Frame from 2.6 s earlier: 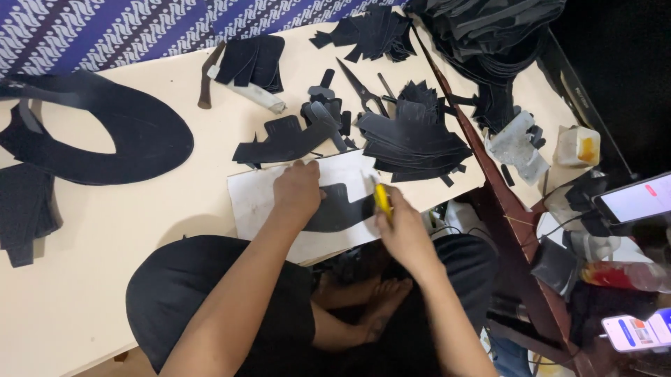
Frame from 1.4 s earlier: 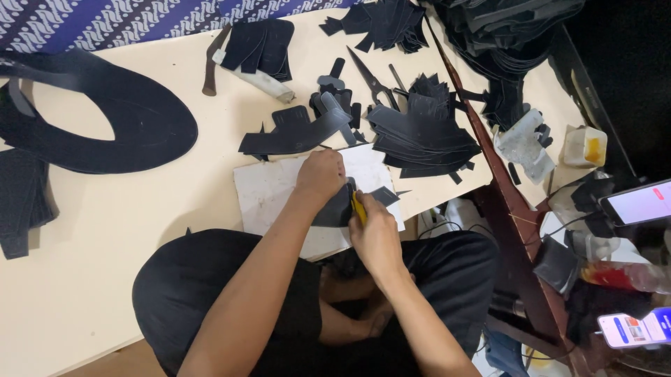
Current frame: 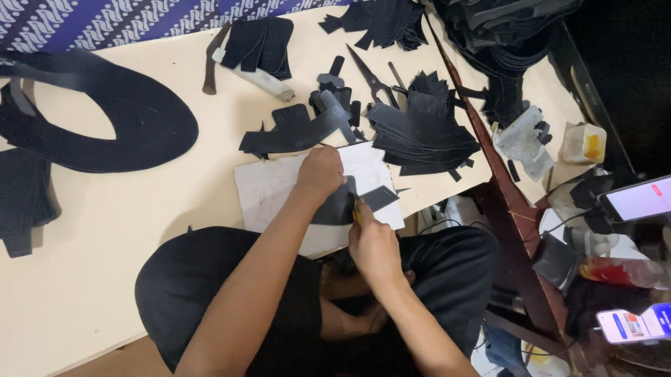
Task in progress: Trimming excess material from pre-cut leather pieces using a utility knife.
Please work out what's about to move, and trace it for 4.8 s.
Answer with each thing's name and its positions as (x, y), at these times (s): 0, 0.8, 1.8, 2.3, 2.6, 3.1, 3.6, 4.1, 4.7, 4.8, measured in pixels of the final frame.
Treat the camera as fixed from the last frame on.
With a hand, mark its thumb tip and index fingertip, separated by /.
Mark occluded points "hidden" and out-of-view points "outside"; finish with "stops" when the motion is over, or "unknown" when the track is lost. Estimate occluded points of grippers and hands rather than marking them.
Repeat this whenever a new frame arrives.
yellow utility knife: (358, 215) (362, 204) (357, 204) (357, 208) (358, 212) (365, 213) (407, 190) (430, 188) (421, 189) (420, 188)
curved black leather piece with tab: (339, 206) (339, 206) (338, 207) (339, 207) (340, 208) (343, 206) (360, 210) (383, 209) (378, 210) (378, 210)
left hand: (338, 171)/(339, 169) (337, 181)/(340, 170) (345, 172)/(334, 165) (343, 171)/(334, 164) (342, 168)/(335, 162) (345, 190)/(339, 162) (372, 189)/(368, 185) (389, 188)/(390, 187) (389, 186)/(379, 179) (391, 186)/(382, 180)
right hand: (359, 227)/(360, 206) (360, 216)/(362, 193) (359, 215)/(361, 191) (359, 220)/(362, 195) (360, 225)/(362, 201) (363, 224)/(365, 201) (379, 194)/(383, 182) (397, 185)/(400, 177) (396, 191)/(398, 191) (398, 191)/(399, 193)

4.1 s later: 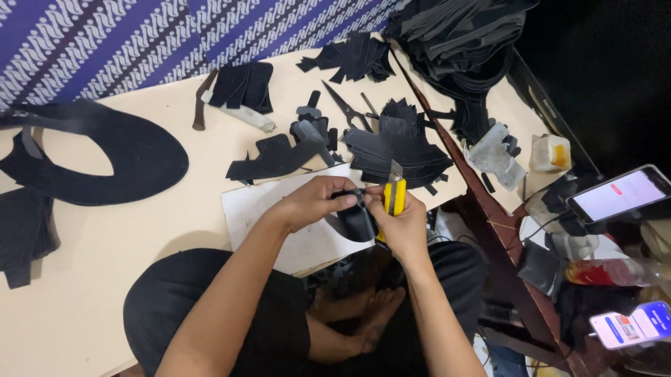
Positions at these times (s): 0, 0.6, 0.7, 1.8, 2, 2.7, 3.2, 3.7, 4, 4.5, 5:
yellow utility knife: (394, 198) (387, 200) (387, 199) (441, 125) (407, 148) (366, 201) (419, 208) (340, 225) (335, 223) (333, 222) (330, 220)
curved black leather piece with tab: (353, 220) (349, 222) (350, 222) (393, 144) stops
curved black leather piece with tab: (277, 159) (277, 159) (277, 159) (277, 159) (277, 159) (281, 156) (335, 219) stops
left hand: (357, 200)/(360, 200) (358, 199)/(350, 195) (361, 199)/(354, 195) (297, 154)/(298, 151) (265, 148)/(266, 147) (264, 152)/(254, 147) (333, 209)/(324, 200) (318, 193)/(320, 195) (318, 194)/(319, 195) (317, 191)/(320, 193) (317, 189)/(318, 193)
right hand: (365, 197)/(367, 190) (365, 203)/(367, 203) (367, 203)/(369, 205) (421, 124)/(432, 124) (393, 150)/(400, 149) (360, 198)/(358, 192) (412, 205)/(433, 191) (337, 236)/(334, 210) (334, 232)/(330, 207) (330, 231)/(326, 205) (330, 233)/(329, 210)

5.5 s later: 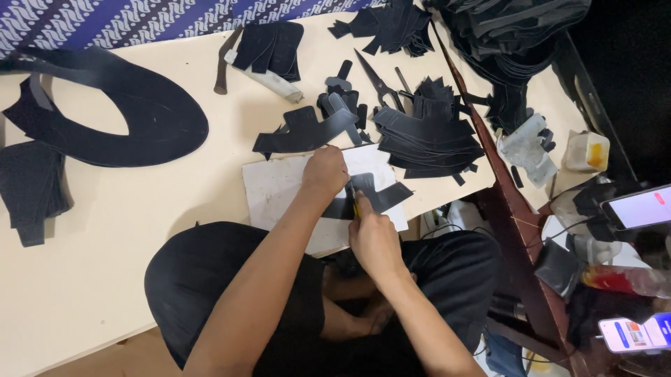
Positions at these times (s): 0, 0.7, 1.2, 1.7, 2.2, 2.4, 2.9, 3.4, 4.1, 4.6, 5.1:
yellow utility knife: (356, 208) (358, 214) (365, 206) (363, 205) (359, 203) (359, 204) (359, 210) (361, 214) (424, 188) (438, 195) (415, 186)
curved black leather piece with tab: (361, 200) (362, 201) (360, 200) (359, 201) (361, 200) (362, 201) (361, 201) (361, 202) (397, 211) (417, 200) (397, 199)
left hand: (341, 165)/(340, 169) (342, 168)/(341, 168) (345, 190)/(343, 174) (344, 190)/(343, 174) (347, 174)/(340, 169) (342, 171)/(336, 167) (337, 170)/(334, 163) (343, 173)/(339, 165) (386, 192)/(382, 177) (392, 181)/(388, 162) (392, 176)/(385, 159)
right hand: (358, 223)/(358, 197) (361, 229)/(359, 202) (360, 215)/(359, 190) (358, 215)/(358, 189) (360, 213)/(360, 190) (360, 214)/(360, 191) (361, 224)/(363, 199) (362, 229)/(362, 202) (395, 189)/(402, 172) (415, 183)/(432, 168) (393, 184)/(408, 171)

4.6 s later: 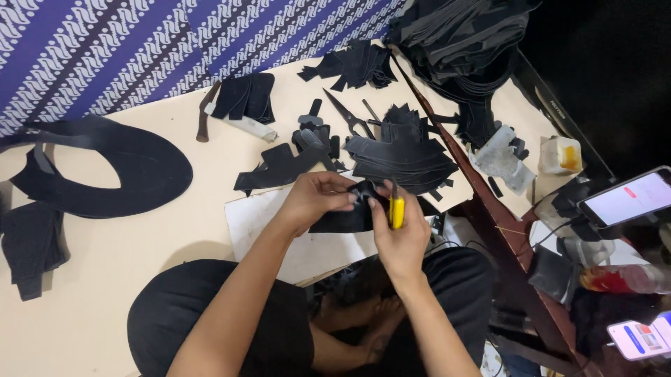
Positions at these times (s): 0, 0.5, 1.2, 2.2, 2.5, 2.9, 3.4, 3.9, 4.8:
yellow utility knife: (396, 210) (379, 204) (380, 202) (386, 201) (415, 200) (391, 207) (360, 234) (347, 231) (345, 231)
curved black leather piece with tab: (351, 215) (344, 218) (348, 216) (354, 216) (356, 215) (346, 228) (334, 232) stops
left hand: (358, 202)/(355, 186) (358, 197)/(352, 183) (354, 199)/(355, 188) (356, 195)/(359, 185) (346, 202)/(349, 195) (338, 216)/(331, 213) (329, 210)/(330, 203) stops
right hand: (375, 201)/(386, 186) (358, 205)/(371, 191) (360, 204)/(372, 191) (362, 200)/(372, 182) (385, 194)/(410, 170) (364, 214)/(371, 197) (356, 239)/(360, 218) (343, 234)/(346, 223) (342, 236)/(345, 222)

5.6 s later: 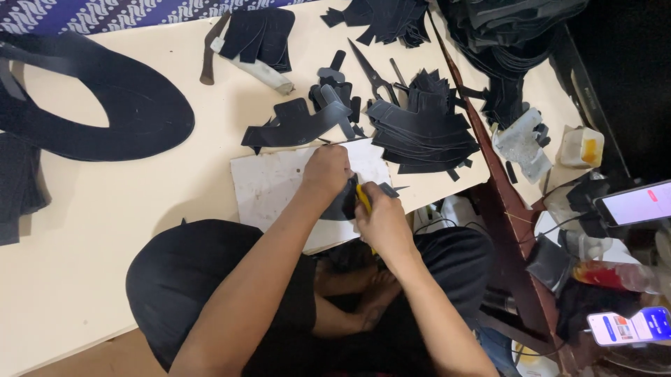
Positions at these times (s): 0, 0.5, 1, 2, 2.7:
left hand: (345, 168)/(344, 170) (345, 167)/(343, 167) (346, 169)/(343, 168) (344, 185)/(346, 171) (345, 185)/(348, 172)
right hand: (361, 206)/(364, 190) (360, 213)/(362, 195) (363, 220)/(365, 203) (365, 212)/(366, 195) (364, 214)/(368, 194)

